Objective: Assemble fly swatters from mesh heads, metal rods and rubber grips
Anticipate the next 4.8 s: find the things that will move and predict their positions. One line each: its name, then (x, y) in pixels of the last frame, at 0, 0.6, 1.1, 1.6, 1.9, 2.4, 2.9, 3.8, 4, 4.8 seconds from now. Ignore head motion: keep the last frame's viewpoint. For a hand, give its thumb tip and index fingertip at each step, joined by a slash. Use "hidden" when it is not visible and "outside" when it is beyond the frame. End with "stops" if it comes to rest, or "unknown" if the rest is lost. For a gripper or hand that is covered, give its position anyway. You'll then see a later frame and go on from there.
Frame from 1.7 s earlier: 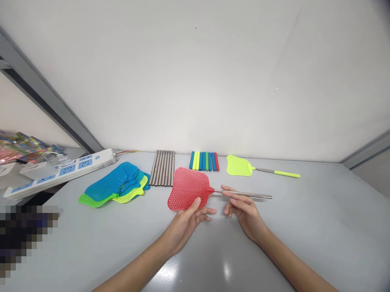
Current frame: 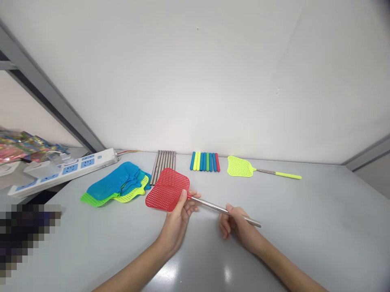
red mesh swatter head: (168, 191) (167, 192) (167, 189) (184, 185) (194, 195) (203, 221) (204, 228) (204, 224) (204, 223) (198, 212)
metal rod: (225, 212) (226, 215) (225, 211) (241, 198) (250, 197) (252, 201) (251, 204) (250, 201) (250, 200) (243, 193)
left hand: (187, 194)/(195, 192) (188, 196)/(198, 192) (188, 195)/(199, 191) (184, 189)/(191, 182) (188, 188)/(191, 180) (205, 205)/(210, 205) (206, 213)/(209, 211) (206, 209)/(211, 207) (206, 209)/(211, 206) (199, 198)/(202, 197)
right hand: (229, 203)/(232, 231) (228, 208)/(232, 236) (227, 206)/(234, 230) (243, 194)/(245, 214) (252, 191)/(252, 205) (252, 193)/(260, 194) (250, 194)/(258, 202) (248, 192)/(257, 197) (248, 191)/(255, 195) (264, 183)/(267, 183)

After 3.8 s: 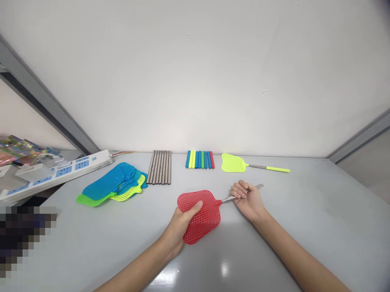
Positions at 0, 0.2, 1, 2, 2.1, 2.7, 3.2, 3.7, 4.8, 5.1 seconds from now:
red mesh swatter head: (199, 216) (199, 215) (193, 206) (192, 206) (191, 205) (185, 199) stops
metal rod: (242, 193) (242, 192) (236, 187) (235, 186) (235, 185) (227, 186) stops
left hand: (201, 201)/(206, 201) (201, 201)/(206, 200) (194, 192)/(198, 192) (191, 193)/(196, 191) (190, 193)/(195, 191) (181, 186)/(186, 185) (183, 186)/(187, 185) (182, 187)/(188, 185) (176, 185)/(187, 184) (176, 186)/(186, 186)
right hand: (241, 185)/(248, 189) (240, 184)/(247, 188) (255, 176)/(257, 176) (255, 179)/(257, 173) (254, 179)/(255, 173) (247, 178)/(246, 174) (245, 177)/(243, 172) stops

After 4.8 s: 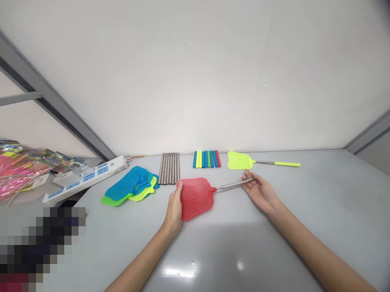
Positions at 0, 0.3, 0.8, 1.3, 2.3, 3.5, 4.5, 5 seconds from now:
left hand: (184, 183)/(195, 182) (184, 185)/(194, 184) (184, 185)/(195, 185) (184, 184)/(195, 185) (185, 185)/(195, 187) (188, 187)/(197, 190) stops

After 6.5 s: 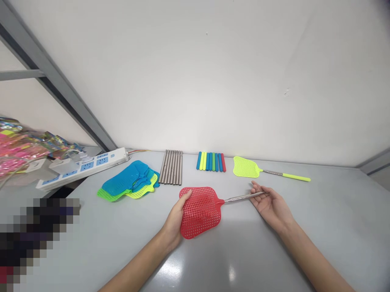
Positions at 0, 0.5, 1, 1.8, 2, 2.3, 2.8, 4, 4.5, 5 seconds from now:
red mesh swatter head: (200, 212) (200, 213) (198, 213) (176, 197) (175, 198) (177, 198) (176, 198) (172, 192) (176, 194) (180, 195)
metal rod: (244, 197) (245, 198) (241, 195) (230, 187) (232, 191) (232, 190) (233, 186) (222, 170) (224, 175) (228, 179)
red rubber grip: (224, 162) (224, 162) (224, 162) (224, 162) (224, 162) (223, 162) (224, 163) (257, 164) (258, 180) (264, 179)
left hand: (194, 192)/(203, 196) (193, 193)/(203, 197) (192, 192)/(202, 196) (179, 184)/(184, 181) (178, 186)/(184, 183) (178, 186)/(184, 183) (178, 185)/(185, 182) (173, 180)/(178, 176) (177, 182)/(180, 178) (180, 183)/(185, 181)
right hand: (262, 189)/(256, 181) (262, 188)/(255, 181) (260, 185)/(251, 180) (243, 178)/(234, 173) (230, 175)/(228, 170) (222, 170)/(224, 165) (223, 170)/(227, 169) (267, 175)/(265, 177) (274, 177)/(269, 176) (274, 179)/(273, 180)

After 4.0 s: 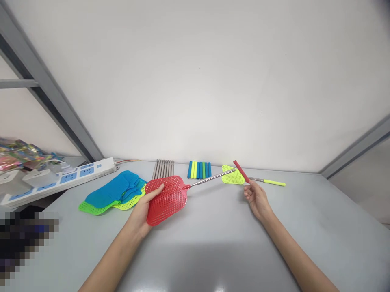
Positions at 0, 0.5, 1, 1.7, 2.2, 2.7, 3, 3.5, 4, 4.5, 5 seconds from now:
red mesh swatter head: (166, 200) (170, 202) (173, 202) (178, 207) (178, 208) (181, 208) (185, 211) (192, 217) (207, 238) stops
metal rod: (212, 178) (214, 182) (218, 186) (222, 190) (223, 193) (225, 194) (229, 197) (235, 202) (245, 210) stops
red rubber grip: (242, 172) (244, 186) (249, 185) (253, 186) (255, 188) (251, 188) (246, 193) (255, 197) (262, 201) (259, 203) (258, 204)
left hand: (167, 188)/(172, 184) (170, 190)/(174, 187) (174, 191)/(178, 189) (180, 195)/(183, 193) (182, 197)/(186, 195) (185, 197)/(188, 195) (188, 199)/(191, 197) (194, 202)/(197, 202) (206, 223)/(208, 229) (205, 222)/(207, 229) (204, 218)/(206, 220)
right hand: (251, 181)/(249, 183) (256, 183)/(252, 182) (256, 185)/(255, 186) (260, 187)/(259, 186) (262, 186)/(260, 188) (259, 186)/(256, 188) (254, 187)/(251, 190) (259, 184)/(261, 193) (264, 188)/(273, 200) (263, 191)/(270, 203) (264, 192)/(269, 205)

